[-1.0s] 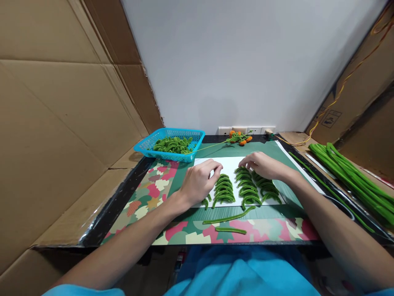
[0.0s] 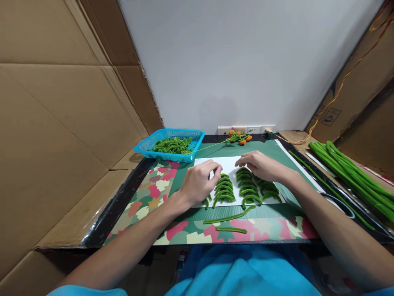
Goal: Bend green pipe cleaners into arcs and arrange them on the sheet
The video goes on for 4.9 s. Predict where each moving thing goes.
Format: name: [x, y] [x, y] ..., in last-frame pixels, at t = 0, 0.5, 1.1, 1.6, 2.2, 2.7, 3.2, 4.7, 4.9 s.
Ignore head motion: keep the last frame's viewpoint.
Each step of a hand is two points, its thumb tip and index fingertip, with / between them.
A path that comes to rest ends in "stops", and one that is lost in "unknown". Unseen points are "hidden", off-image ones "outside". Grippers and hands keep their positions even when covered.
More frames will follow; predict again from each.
short green pipe cleaner: [231, 229] [231, 229] [231, 229] [235, 221] [232, 172] [230, 172] [225, 165] [220, 160] [220, 160]
left hand: [220, 169]/[222, 173] [218, 166]/[220, 171] [220, 167]/[221, 171] [219, 168]/[221, 172] [225, 173]/[229, 164] [224, 174]/[229, 170] [221, 176]/[235, 164] [225, 173]/[221, 149] [225, 172]/[222, 149]
right hand: [249, 163]/[235, 168] [239, 162]/[235, 162] [236, 172]/[238, 174] [236, 228]/[237, 229] [233, 174]/[232, 177] [232, 172]/[224, 173] [229, 170]/[221, 165] [231, 174]/[216, 161] [233, 175]/[216, 162]

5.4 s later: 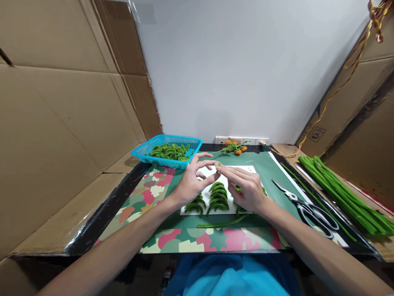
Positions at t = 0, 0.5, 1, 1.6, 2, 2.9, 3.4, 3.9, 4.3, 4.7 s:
short green pipe cleaner: [219, 167] [219, 168] [220, 173] hidden hidden [221, 175] stops
left hand: [221, 175]/[220, 165] [221, 173]/[222, 181] [222, 173]/[220, 185] [224, 180]/[216, 194] [225, 180]/[217, 191] [222, 172]/[217, 179] [221, 173]/[217, 182] stops
right hand: [232, 182]/[215, 168] [228, 179]/[214, 172] [227, 177]/[219, 174] [222, 185]/[222, 180] [222, 185]/[219, 180] [225, 180]/[226, 177] [223, 182]/[225, 178] [222, 184]/[220, 182] stops

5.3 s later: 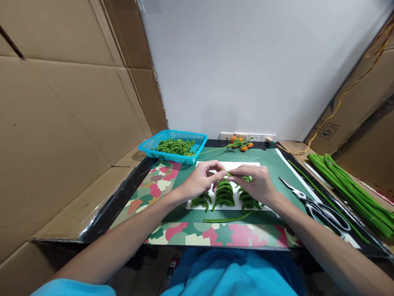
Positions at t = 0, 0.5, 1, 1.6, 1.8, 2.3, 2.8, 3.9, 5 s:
right hand: [228, 178]/[227, 177] [231, 172]/[231, 178] [230, 175]/[229, 166] [232, 173]/[231, 176] [234, 173]/[232, 177] [238, 173]/[232, 180] [231, 175]/[231, 173] [240, 173]/[237, 180] [230, 179]/[233, 182]

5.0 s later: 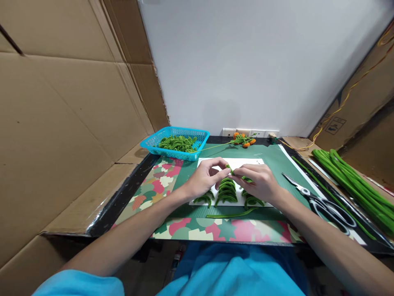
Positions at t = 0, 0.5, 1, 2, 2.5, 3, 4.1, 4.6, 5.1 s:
left hand: [233, 172]/[229, 172] [234, 173]/[230, 172] [234, 172]/[231, 174] [237, 181]/[232, 181] [234, 173]/[231, 174] [234, 168]/[230, 173] [233, 166]/[229, 171] [235, 171]/[231, 172] [234, 170]/[228, 168]
right hand: [232, 175]/[235, 178] [232, 176]/[237, 183] [233, 176]/[240, 184] [235, 175]/[237, 181] [239, 174]/[239, 180] [240, 174]/[240, 181] [238, 171]/[235, 172] [238, 171]/[236, 174] [232, 170]/[235, 174]

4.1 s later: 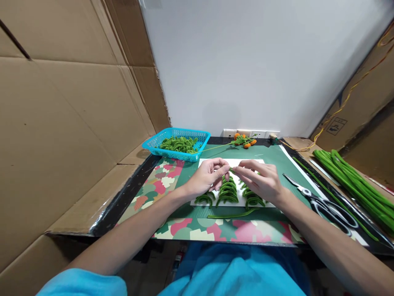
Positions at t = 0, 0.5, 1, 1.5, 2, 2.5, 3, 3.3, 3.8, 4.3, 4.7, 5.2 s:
left hand: [234, 166]/[230, 171] [236, 171]/[231, 172] [235, 170]/[229, 169] [234, 171]/[229, 170] [236, 167]/[230, 170] [237, 171]/[230, 173] [229, 170]/[228, 170] [232, 168]/[229, 169] [233, 172]/[228, 173] [232, 169]/[227, 170] [235, 168]/[227, 171] [234, 177]/[228, 177]
right hand: [239, 172]/[236, 172] [239, 172]/[237, 174] [233, 170]/[236, 174] [231, 168]/[235, 174] [236, 172]/[231, 167] [237, 172]/[234, 173] [230, 166]/[231, 173] [235, 166]/[235, 170] [233, 169]/[233, 174] [230, 166]/[232, 171] [235, 170]/[233, 171] [231, 171]/[237, 180]

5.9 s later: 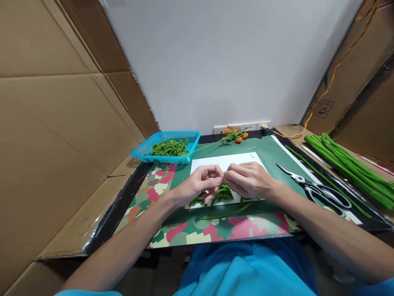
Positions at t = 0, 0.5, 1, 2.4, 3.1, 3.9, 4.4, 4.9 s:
left hand: [225, 180]/[221, 182] [225, 176]/[218, 175] [227, 178]/[219, 177] [221, 168]/[216, 169] [222, 172]/[220, 172] [224, 175]/[224, 179] [223, 180]/[224, 185] [220, 177]/[223, 183]
right hand: [228, 179]/[229, 184] [224, 174]/[227, 181] [221, 175]/[236, 178] [226, 166]/[225, 170] [225, 171]/[225, 177] [225, 174]/[226, 181] [225, 178]/[229, 185] [216, 177]/[231, 182]

